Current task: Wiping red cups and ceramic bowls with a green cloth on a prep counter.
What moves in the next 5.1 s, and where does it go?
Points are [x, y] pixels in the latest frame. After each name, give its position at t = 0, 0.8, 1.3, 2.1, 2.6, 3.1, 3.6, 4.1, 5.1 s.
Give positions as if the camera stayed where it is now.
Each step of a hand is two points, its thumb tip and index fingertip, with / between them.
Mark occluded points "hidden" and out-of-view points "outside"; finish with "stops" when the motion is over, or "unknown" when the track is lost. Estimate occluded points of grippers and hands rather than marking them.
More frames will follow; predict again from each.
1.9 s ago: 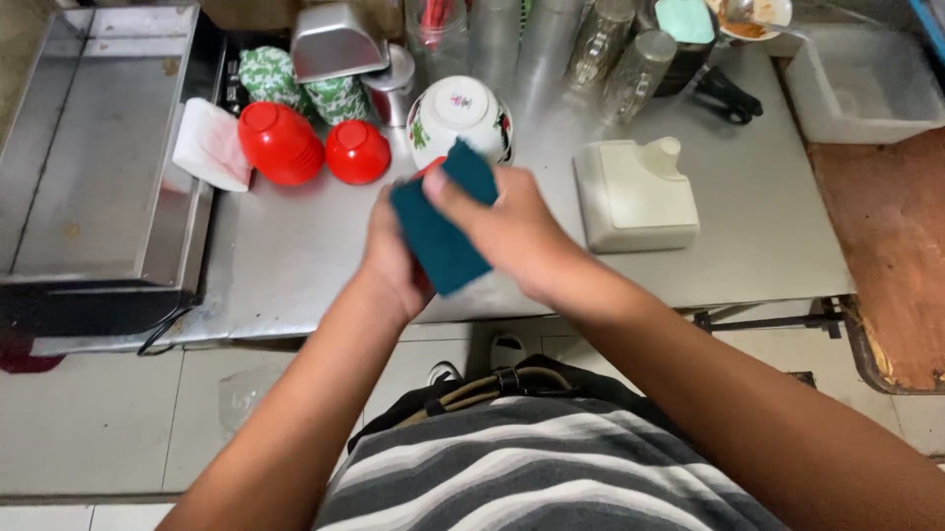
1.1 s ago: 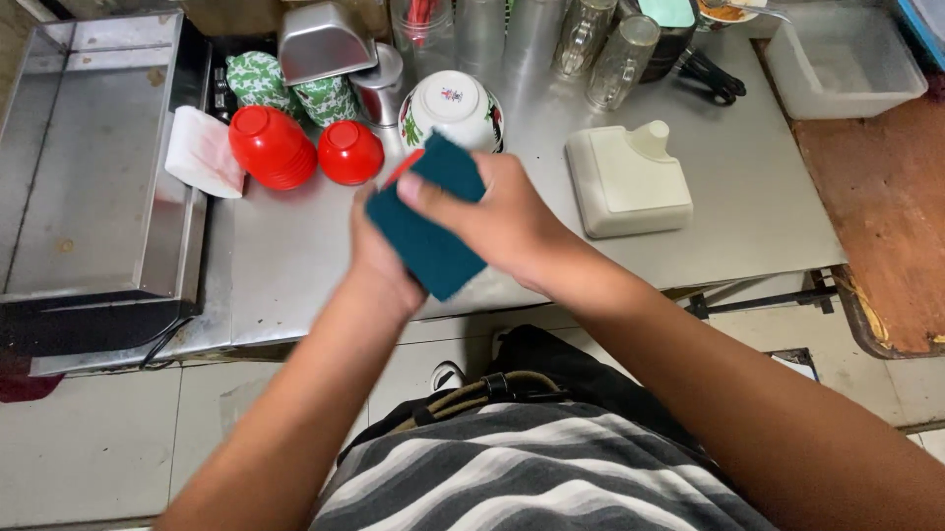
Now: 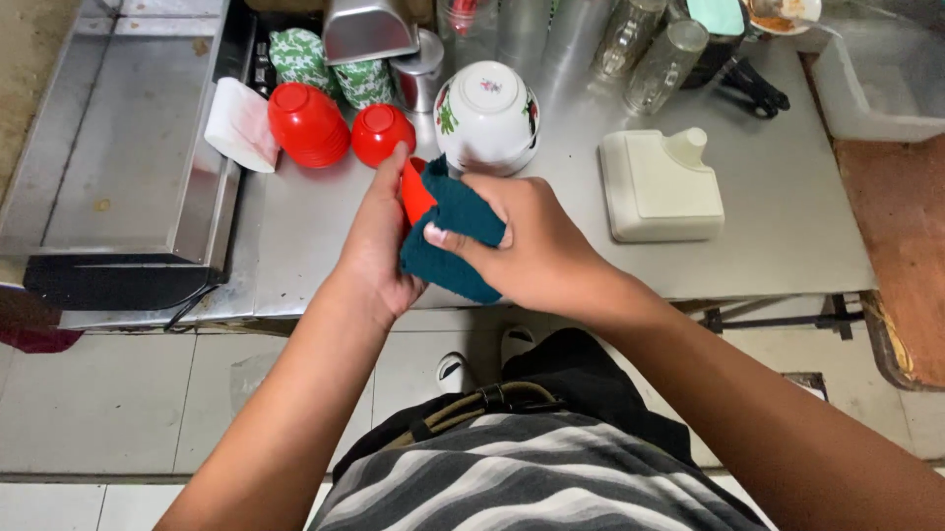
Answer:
dark green cloth: [455, 236] [576, 76] [456, 207] [496, 133] [537, 98] [463, 68] [457, 117] [466, 144] [482, 164]
red plastic bowl: [418, 195] [414, 184] [422, 145] [418, 77] [447, 111] [452, 108] [446, 137] [456, 139] [474, 143]
left hand: [400, 144]/[444, 173] [361, 137]/[417, 139] [378, 104]/[437, 117] [416, 16]/[409, 34] [407, 54]/[431, 72] [409, 29]/[470, 68] [417, 70]/[451, 100] [424, 71]/[461, 108] [444, 78]/[491, 99]
right hand: [436, 231]/[443, 206] [622, 14]/outside [478, 242]/[448, 183] [477, 184]/[466, 156] [558, 61]/[525, 66] [483, 173]/[478, 108] [507, 186]/[467, 131] [502, 193]/[481, 190] [535, 185]/[512, 181]

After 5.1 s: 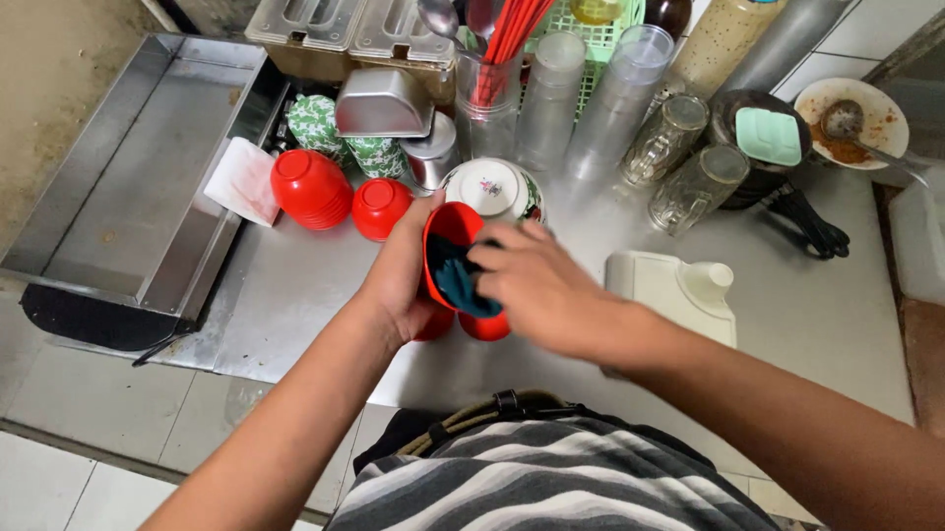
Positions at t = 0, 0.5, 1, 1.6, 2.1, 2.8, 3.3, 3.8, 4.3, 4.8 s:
dark green cloth: [461, 277] [432, 195] [529, 256] [480, 270] [486, 314] [499, 339] [485, 263] [421, 282] [411, 305] [351, 304]
red plastic bowl: [458, 254] [452, 256] [412, 281] [427, 269] [438, 269] [466, 307] [442, 291] [427, 336] [417, 322] [381, 330]
left hand: [436, 190]/[484, 212] [397, 187]/[461, 199] [364, 245]/[417, 238] [418, 256]/[436, 254] [426, 258]/[413, 246] [460, 293]/[430, 286] [425, 278]/[398, 238] [393, 275]/[454, 266] [403, 286]/[458, 275] [351, 260]/[403, 250]
right hand: [513, 308]/[487, 300] [524, 235]/[498, 215] [559, 250]/[531, 222] [478, 269]/[480, 232] [476, 235]/[450, 227] [492, 249]/[448, 262] [477, 259]/[456, 269] [432, 281]/[433, 281] [400, 342]/[419, 286] [374, 287]/[373, 251]

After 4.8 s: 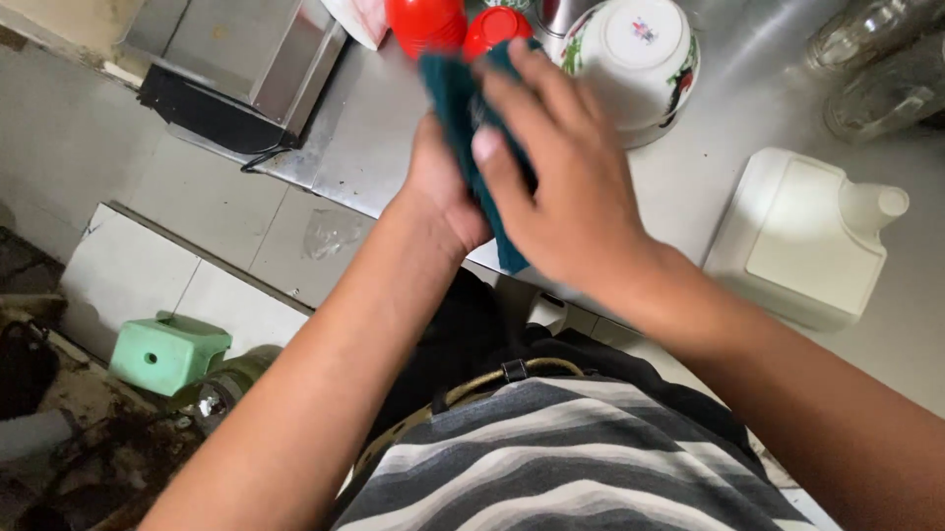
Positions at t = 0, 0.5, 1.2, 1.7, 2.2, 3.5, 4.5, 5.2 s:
dark green cloth: [470, 133] [412, 114] [415, 109] [343, 104] [448, 83] [577, 122] [763, 113] [667, 99]
red plastic bowl: [480, 181] [440, 183] [436, 143] [425, 183] [409, 138] [490, 122] [600, 105] [592, 164]
left hand: [459, 91]/[522, 87] [424, 76]/[487, 86] [410, 64]/[474, 101] [413, 75]/[468, 111] [384, 67]/[441, 83] [488, 94]/[505, 60] [600, 22]/[629, 43] [546, 93]/[559, 126]
right hand: [504, 112]/[505, 68] [420, 100]/[440, 63] [428, 81]/[453, 73] [355, 107]/[364, 55] [446, 60]/[454, 29] [688, 69]/[592, 53] [795, 78]/[751, 69] [658, 123]/[636, 128]

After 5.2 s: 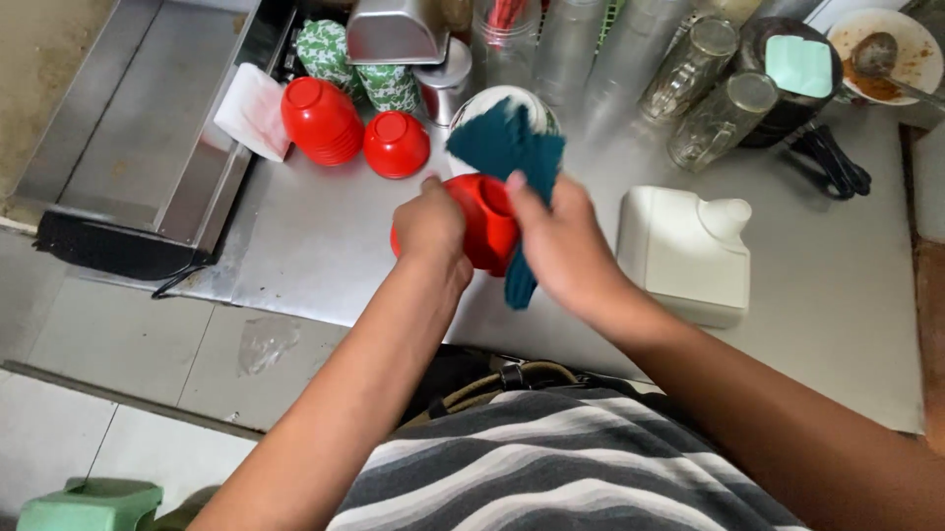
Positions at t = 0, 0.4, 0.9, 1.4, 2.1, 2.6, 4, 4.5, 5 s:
dark green cloth: [514, 162] [499, 230] [534, 198] [483, 256] [484, 239] [485, 254] [502, 231] [478, 176] [439, 97]
red plastic bowl: [481, 221] [481, 260] [432, 233] [438, 234] [440, 223] [440, 230] [410, 225] [409, 217] [409, 217]
left hand: [426, 173]/[447, 197] [421, 223]/[449, 236] [381, 207]/[405, 208] [354, 193]/[378, 200] [374, 181]/[426, 204] [401, 170]/[462, 194] [415, 208]/[391, 208] [408, 198]/[369, 195] [410, 178]/[395, 125]
right hand: [511, 181]/[500, 187] [495, 235]/[488, 221] [539, 167]/[503, 184] [472, 201]/[446, 206] [463, 194]/[450, 196] [467, 193]/[448, 198] [475, 211]/[488, 216] [475, 148]/[483, 149] [448, 72]/[449, 85]

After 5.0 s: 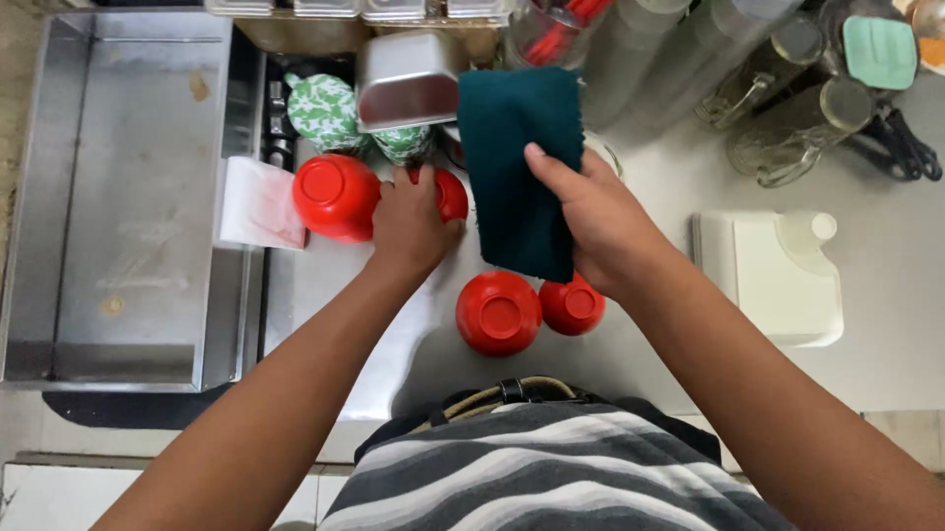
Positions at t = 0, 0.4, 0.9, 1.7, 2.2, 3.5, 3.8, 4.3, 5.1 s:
dark green cloth: [520, 170] [547, 170] [590, 271] [837, 255] [752, 337] [678, 301] [719, 317] [730, 348] [684, 383]
red plastic bowl: [440, 196] [433, 187] [536, 246] [616, 324] [644, 297] [623, 316] [628, 306] [612, 314] [591, 303]
left hand: [459, 229]/[430, 167] [461, 195]/[375, 140] [485, 169]/[550, 179] [570, 288]/[608, 264] [636, 269]/[640, 236] [609, 246]/[663, 240] [583, 266]/[638, 261] [582, 277]/[630, 274] [540, 268]/[599, 272]
right hand: [538, 147]/[524, 144] [552, 155]/[540, 149] [562, 267]/[532, 248] [845, 267]/[820, 221] [747, 407]/[676, 346] [638, 427]/[632, 359] [722, 420]/[612, 375] [737, 440]/[630, 344] [716, 442]/[600, 409]

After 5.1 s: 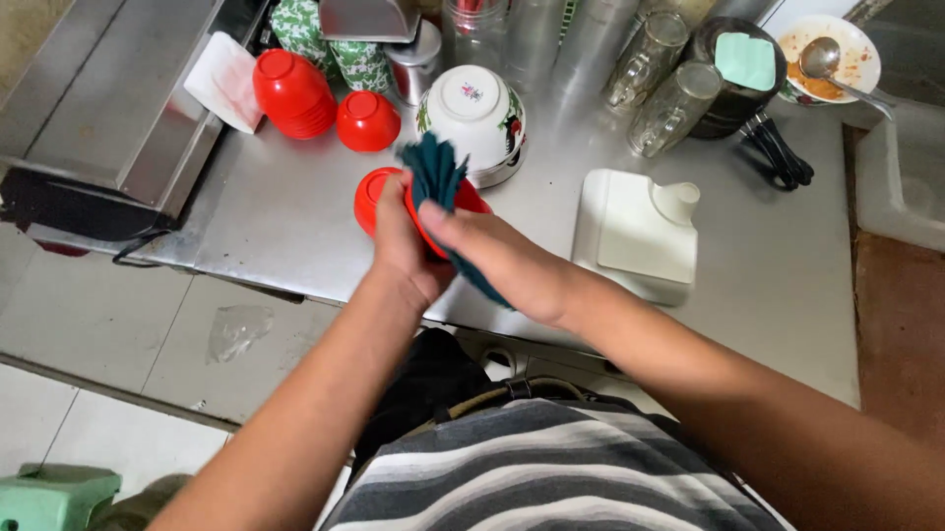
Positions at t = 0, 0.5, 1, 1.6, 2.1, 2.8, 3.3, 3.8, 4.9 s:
dark green cloth: [440, 192] [458, 214] [449, 136] [430, 193] [532, 205] [484, 125] [457, 120] [421, 107] [357, 180]
red plastic bowl: [446, 211] [428, 206] [428, 159] [426, 200] [476, 197] [469, 215] [457, 185] [454, 213] [334, 186]
left hand: [408, 169]/[452, 180] [416, 163]/[451, 172] [398, 128]/[442, 135] [398, 152]/[429, 157] [424, 144]/[459, 166] [416, 171]/[443, 172] [433, 126]/[471, 126] [412, 137]/[469, 145] [322, 96]/[355, 149]
right hand: [433, 210]/[393, 233] [445, 175]/[398, 208] [402, 184]/[391, 224] [396, 261]/[437, 246] [502, 124]/[483, 149] [497, 187]/[493, 182] [483, 170]/[483, 122] [444, 148]/[444, 156] [353, 117]/[369, 107]

